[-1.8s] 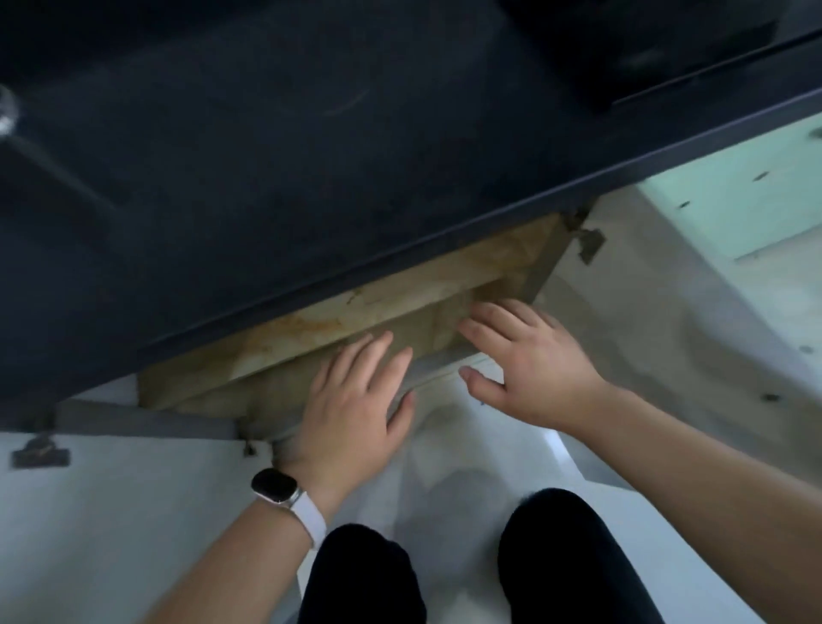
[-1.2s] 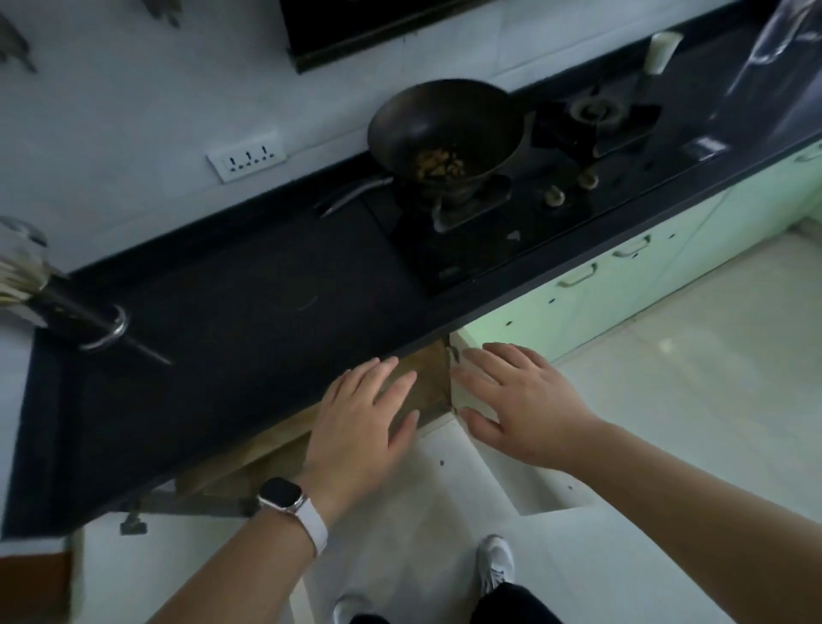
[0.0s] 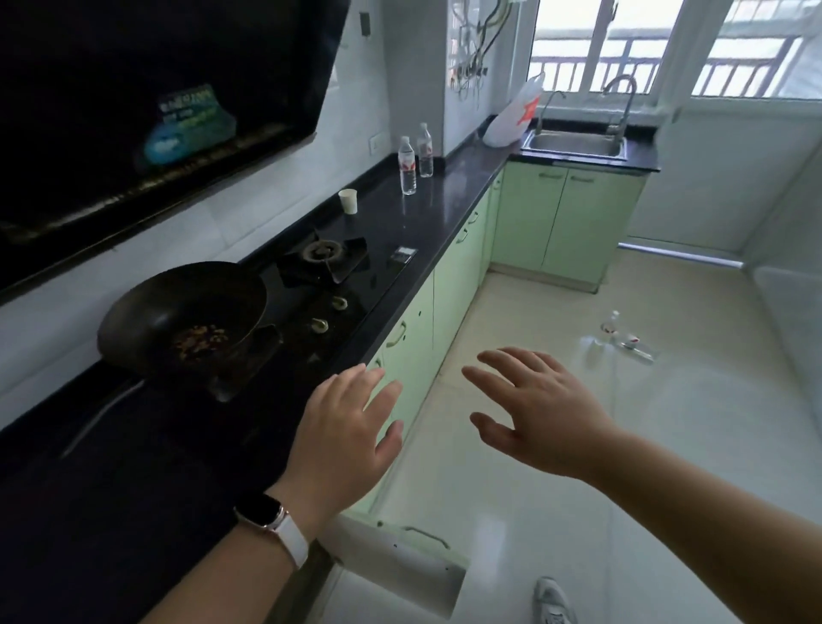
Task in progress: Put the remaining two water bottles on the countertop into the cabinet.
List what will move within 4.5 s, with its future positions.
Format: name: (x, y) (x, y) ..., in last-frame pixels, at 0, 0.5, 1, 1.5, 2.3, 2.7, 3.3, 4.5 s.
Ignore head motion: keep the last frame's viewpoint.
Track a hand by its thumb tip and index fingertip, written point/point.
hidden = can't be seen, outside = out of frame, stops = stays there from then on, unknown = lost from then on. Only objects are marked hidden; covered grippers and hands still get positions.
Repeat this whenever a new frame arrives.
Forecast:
left hand: (395, 423)/(390, 389) (528, 313)/(517, 294) (630, 259)/(616, 245) (620, 225)/(613, 212) (537, 164)/(533, 158) (544, 145)/(537, 142) (509, 136)/(501, 135) (419, 156)/(401, 158)
right hand: (477, 416)/(473, 373) (585, 308)/(572, 286) (681, 257)/(670, 243) (672, 226)/(666, 218) (569, 157)/(570, 152) (570, 139)/(565, 137) (531, 129)/(524, 128) (439, 130)/(435, 128)

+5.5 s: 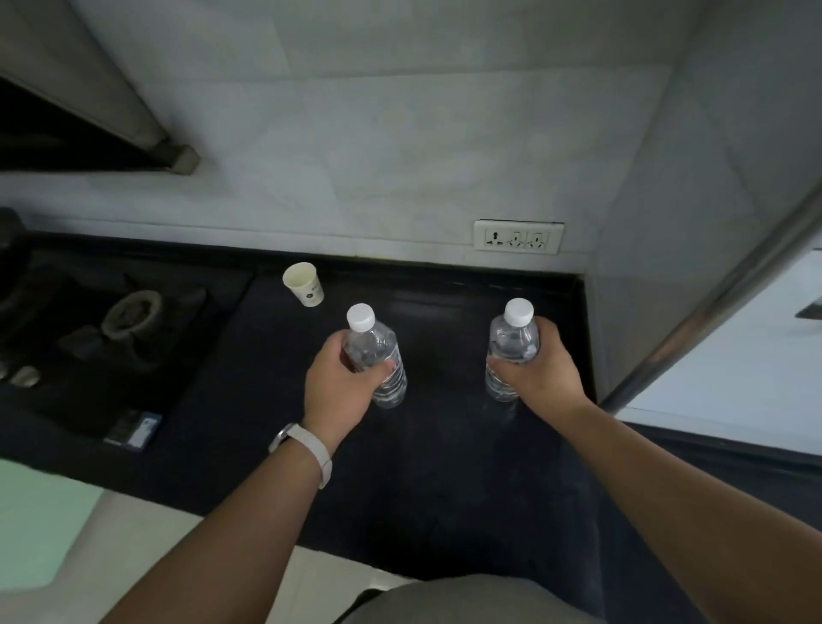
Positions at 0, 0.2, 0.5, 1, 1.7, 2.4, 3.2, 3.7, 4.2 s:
clear water bottle with red and white label: (376, 358) (342, 376) (235, 446) outside outside outside outside outside outside
clear water bottle with red and white label: (510, 352) (474, 361) (353, 413) outside outside outside outside outside outside
left hand: (391, 366)/(367, 338) (360, 385)/(331, 357) (250, 462)/(213, 439) outside outside outside outside outside outside
right hand: (489, 363)/(518, 324) (449, 379)/(478, 329) (320, 442)/(346, 382) outside outside outside outside outside outside

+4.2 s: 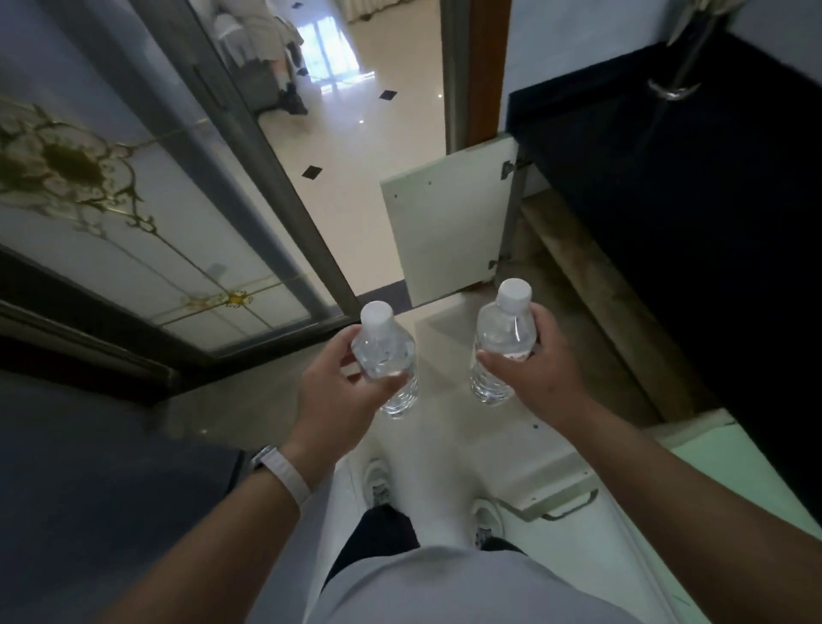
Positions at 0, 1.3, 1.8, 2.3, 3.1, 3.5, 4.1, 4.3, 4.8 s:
clear water bottle with red and white label: (387, 359) (459, 204) (483, 194) (503, 189) (525, 231) (544, 196) stops
clear water bottle with red and white label: (502, 344) (522, 235) (536, 225) (535, 216) (548, 248) (566, 215) (574, 206) stops
left hand: (405, 375)/(378, 328) (463, 222)/(465, 196) (486, 211)/(489, 189) (503, 212)/(508, 186) (531, 235)/(534, 222) (555, 197)/(553, 187) (564, 191)/(564, 175) (560, 197)/(563, 176) (546, 242)/(558, 231)
right hand: (479, 358)/(504, 314) (506, 242)/(541, 233) (519, 232)/(550, 228) (519, 226)/(548, 218) (540, 250)/(564, 244) (562, 209)/(589, 203) (569, 197)/(597, 195) (568, 203)/(593, 199) (562, 251)/(582, 245)

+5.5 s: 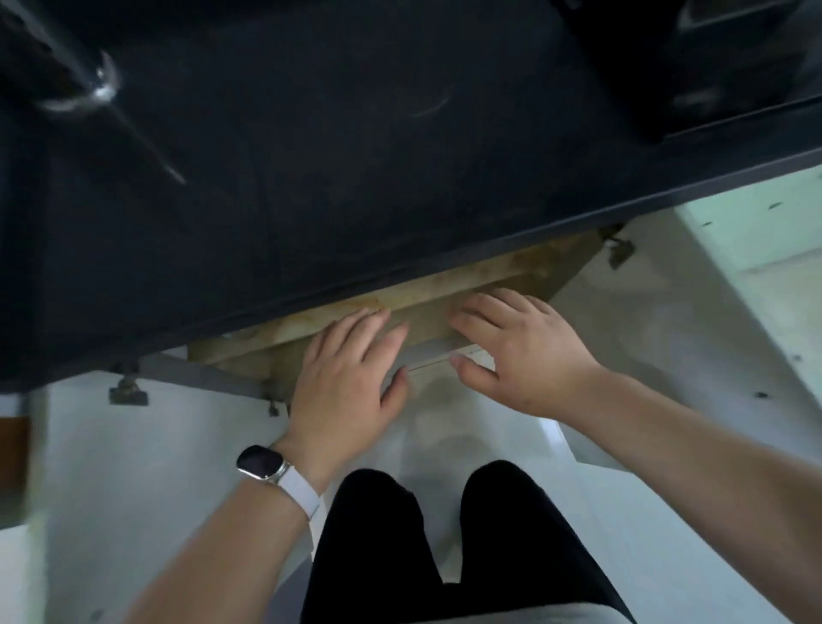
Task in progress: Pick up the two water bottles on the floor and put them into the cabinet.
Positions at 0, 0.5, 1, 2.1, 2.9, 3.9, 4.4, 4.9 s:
left hand: (398, 368)/(395, 328) (539, 418)/(535, 320) unknown
right hand: (459, 359)/(462, 326) (744, 416)/(675, 314) unknown

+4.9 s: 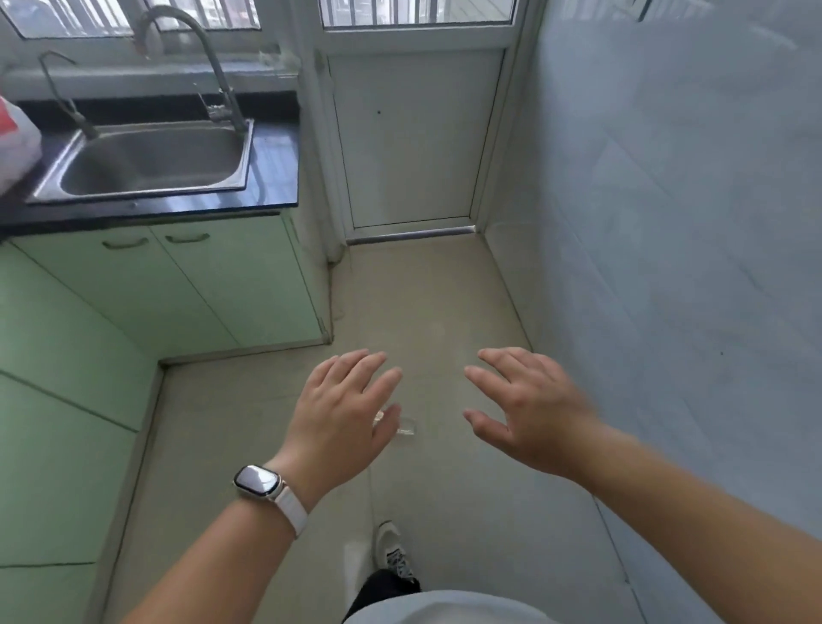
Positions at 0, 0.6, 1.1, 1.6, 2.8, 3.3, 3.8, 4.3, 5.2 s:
clear water bottle with white cap: (343, 432) (343, 432) (343, 432) (343, 432) (340, 427) (344, 427) (352, 412) (325, 391) (109, 407)
clear water bottle with red Wahaha label: (402, 426) (402, 426) (402, 426) (402, 426) (385, 422) (379, 410) (387, 393) (377, 358) (197, 321)
left hand: (389, 403)/(387, 374) (343, 340)/(336, 325) (364, 343)/(352, 341) (354, 415)/(343, 416) (353, 426)/(333, 426) (356, 426)/(338, 426) (367, 407)/(345, 408) (345, 385)/(315, 385) (140, 390)/(71, 389)
right hand: (471, 410)/(478, 376) (402, 328)/(404, 311) (405, 324)/(400, 319) (388, 394)/(383, 384) (384, 428)/(387, 417) (379, 419)/(382, 407) (390, 399)/(391, 388) (379, 367)/(379, 351) (199, 347)/(194, 315)

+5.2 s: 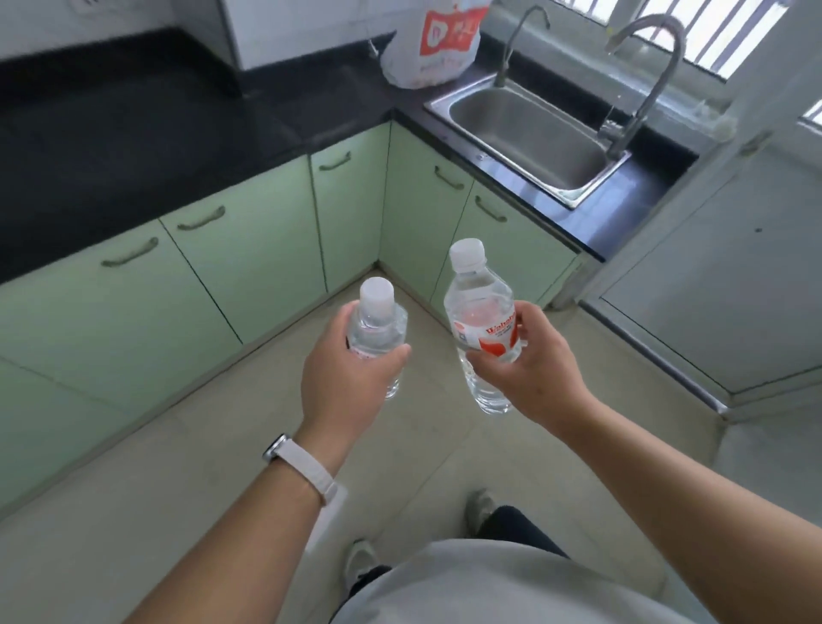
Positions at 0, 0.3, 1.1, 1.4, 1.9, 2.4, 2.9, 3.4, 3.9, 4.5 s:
clear water bottle with white cap: (378, 337) (313, 309) (54, 466) outside hidden hidden hidden hidden hidden hidden
clear water bottle with red Wahaha label: (483, 327) (403, 264) (150, 331) outside hidden hidden hidden hidden hidden hidden
left hand: (406, 348)/(376, 308) (343, 313)/(304, 282) (109, 438)/(15, 453) outside unknown
right hand: (471, 356)/(492, 326) (396, 291)/(410, 258) (163, 367)/(142, 316) outside unknown

